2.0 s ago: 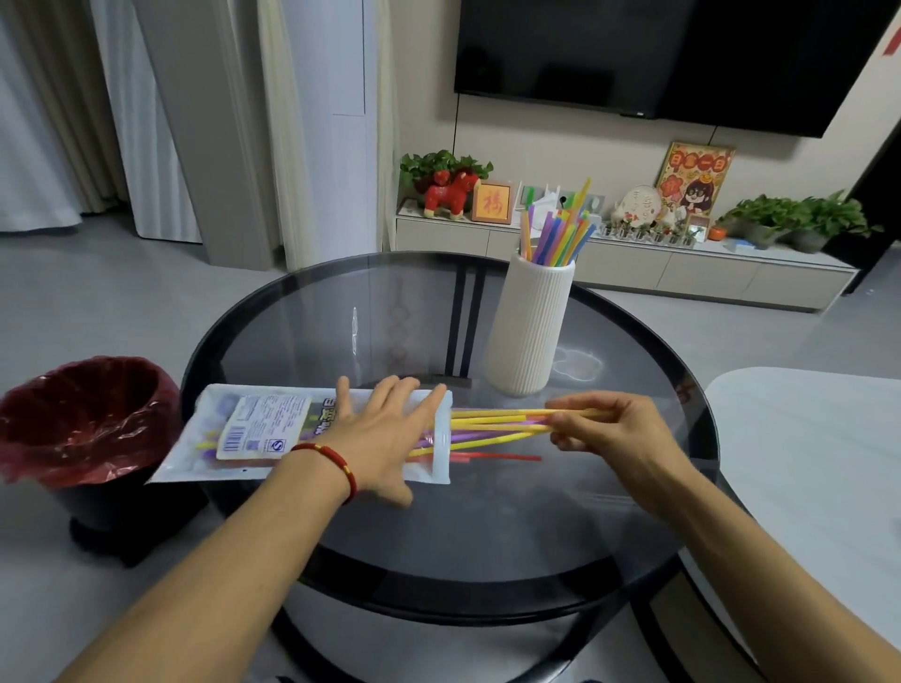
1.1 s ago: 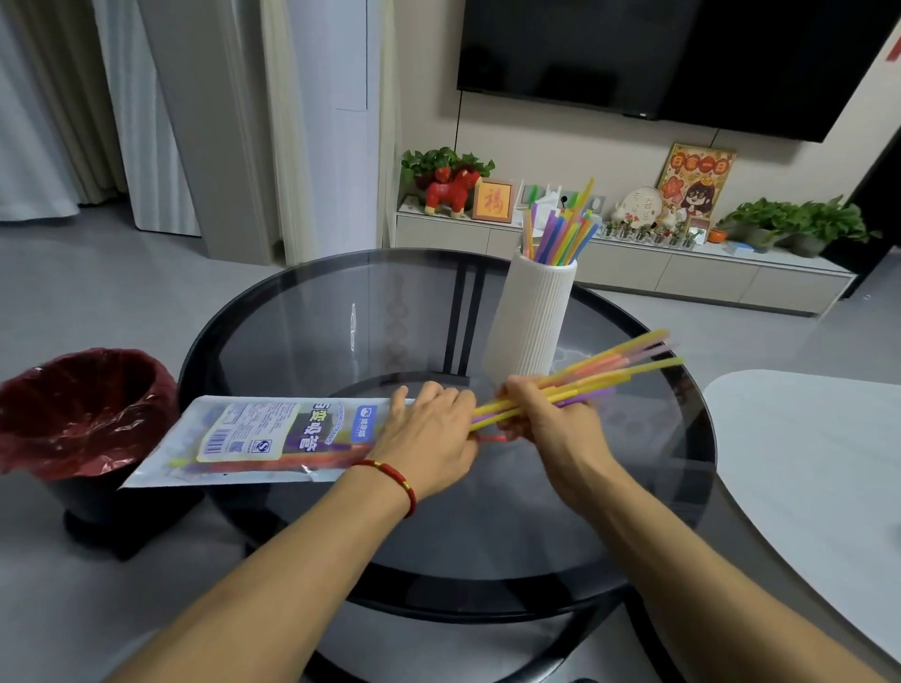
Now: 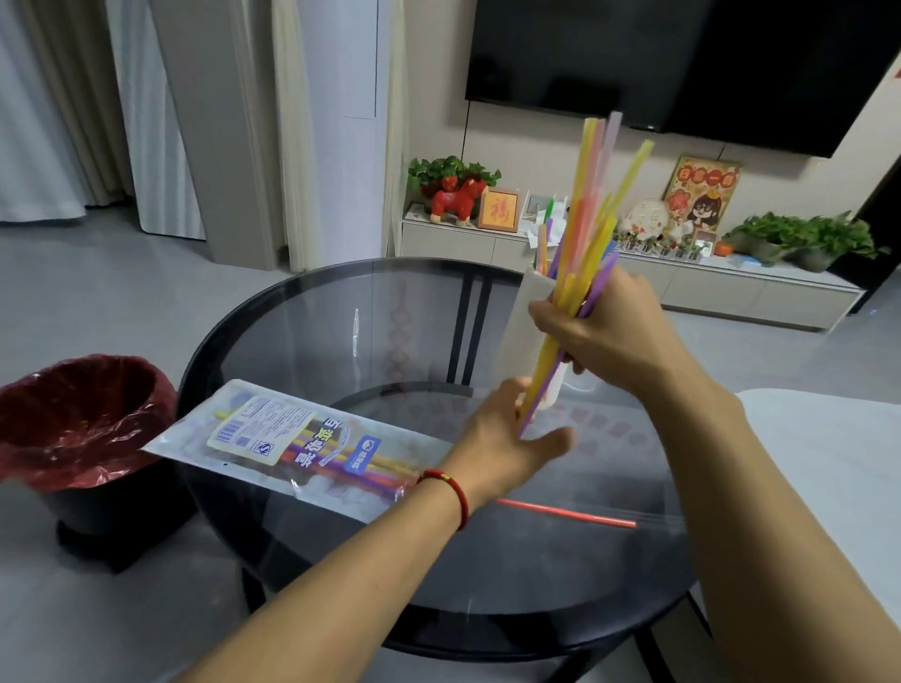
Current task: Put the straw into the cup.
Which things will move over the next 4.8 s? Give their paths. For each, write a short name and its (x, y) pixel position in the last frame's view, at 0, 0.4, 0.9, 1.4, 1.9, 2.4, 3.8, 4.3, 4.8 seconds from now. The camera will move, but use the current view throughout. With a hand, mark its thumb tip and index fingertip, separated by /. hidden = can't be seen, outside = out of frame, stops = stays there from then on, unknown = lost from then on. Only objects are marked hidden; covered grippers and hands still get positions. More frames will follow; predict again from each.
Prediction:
clear plastic straw wrapper: (307, 449) (307, 449) (307, 449) (307, 449) (307, 449) (307, 449) (307, 449) (307, 449) (336, 473)
bunch of mostly yellow straws: (574, 275) (557, 311) (562, 337) (578, 350) (786, 284) (637, 199) (573, 259) hidden hidden
bunch of orange, red and purple straws: (387, 479) (387, 479) (387, 479) (387, 479) (387, 479) (387, 479) (387, 479) (387, 479) (479, 511)
left hand: (580, 425)/(544, 386) (569, 403)/(559, 394) (552, 402)/(550, 422) (563, 418)/(555, 429) (574, 318)/(511, 242) (592, 297)/(551, 262) (590, 306)/(552, 269) (436, 523)/(444, 403) (427, 544)/(473, 441)
right hand: (544, 302)/(558, 332) (523, 345)/(546, 362) (530, 330)/(548, 362) (544, 365)/(541, 387) (739, 255)/(713, 267) (615, 217)/(606, 244) (584, 222)/(560, 183) (602, 367)/(583, 369) (531, 503)/(542, 510)

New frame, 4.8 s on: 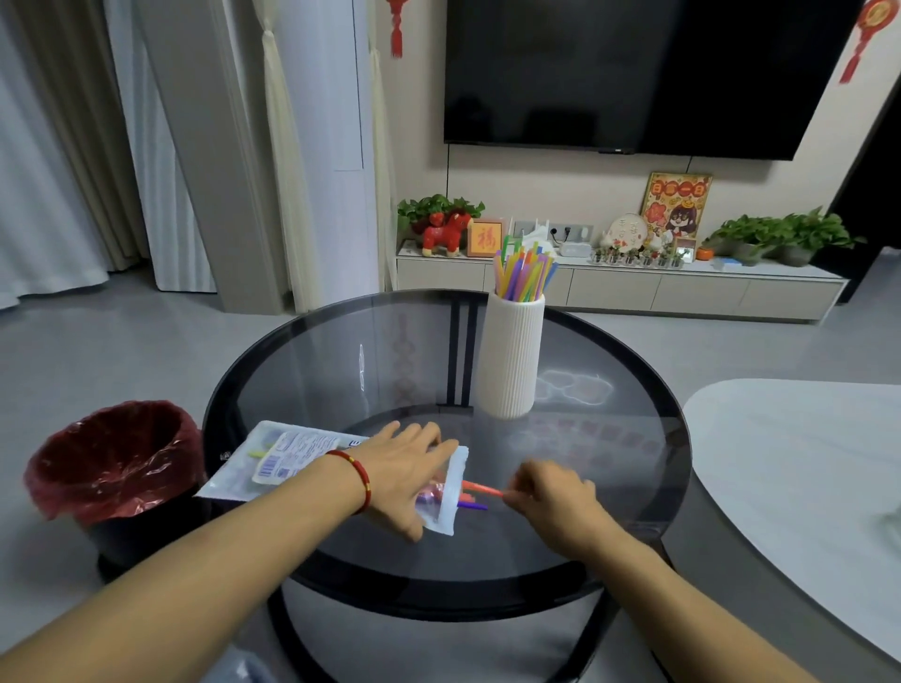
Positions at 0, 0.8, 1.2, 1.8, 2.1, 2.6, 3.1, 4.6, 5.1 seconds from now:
clear plastic straw wrapper: (335, 472) (360, 361) (351, 434) (344, 448) stops
bunch of orange, red and purple straws: (453, 493) (402, 411) (438, 440) (580, 419) (580, 406) (610, 380) (581, 382) (544, 250) (518, 282)
left hand: (418, 531)/(454, 443) (425, 453)/(503, 382) (416, 478)/(467, 390) (411, 492)/(442, 406) (517, 428)/(485, 347) (581, 426)/(572, 456) (488, 442)/(500, 418) (544, 310)/(511, 296) (548, 317)/(512, 299)
right hand: (506, 491)/(516, 496) (474, 434)/(461, 442) (511, 443)/(507, 445) (655, 416)/(648, 419) (665, 393)/(662, 391) (544, 395)/(552, 382) (551, 381)/(554, 407) (521, 247)/(555, 227) (521, 238)/(523, 216)

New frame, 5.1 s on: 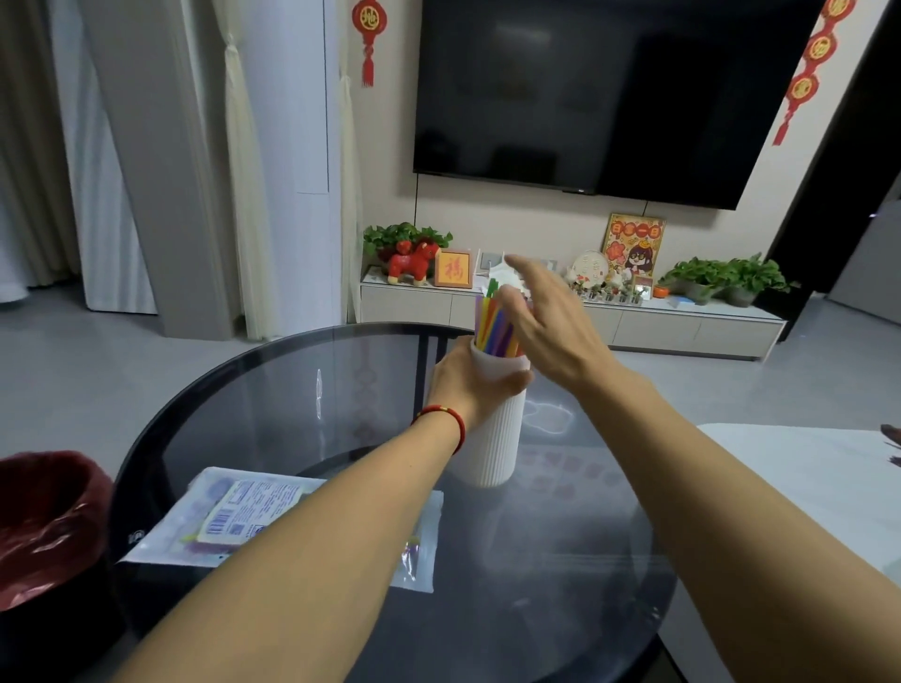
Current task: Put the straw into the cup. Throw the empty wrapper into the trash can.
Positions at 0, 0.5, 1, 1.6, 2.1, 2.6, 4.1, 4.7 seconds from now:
clear plastic straw wrapper: (282, 521) (282, 521) (281, 539) (290, 365) (273, 385) (261, 553) stops
pair of yellow and purple straws: hidden hidden hidden (274, 416) (323, 471) (571, 483) (543, 326) (527, 347)
left hand: (533, 369)/(492, 345) (413, 596)/(418, 475) (401, 587)/(423, 491) (370, 477)/(454, 421) (355, 487)/(448, 417) (412, 583)/(414, 443) (530, 383)/(494, 348) (535, 379)/(497, 344)
right hand: (507, 284)/(507, 258) (503, 482)/(489, 472) (480, 514)/(467, 538) (442, 499)/(403, 527) (415, 519)/(404, 518) (629, 444)/(626, 451) (506, 311)/(527, 332) (522, 295)/(523, 271)

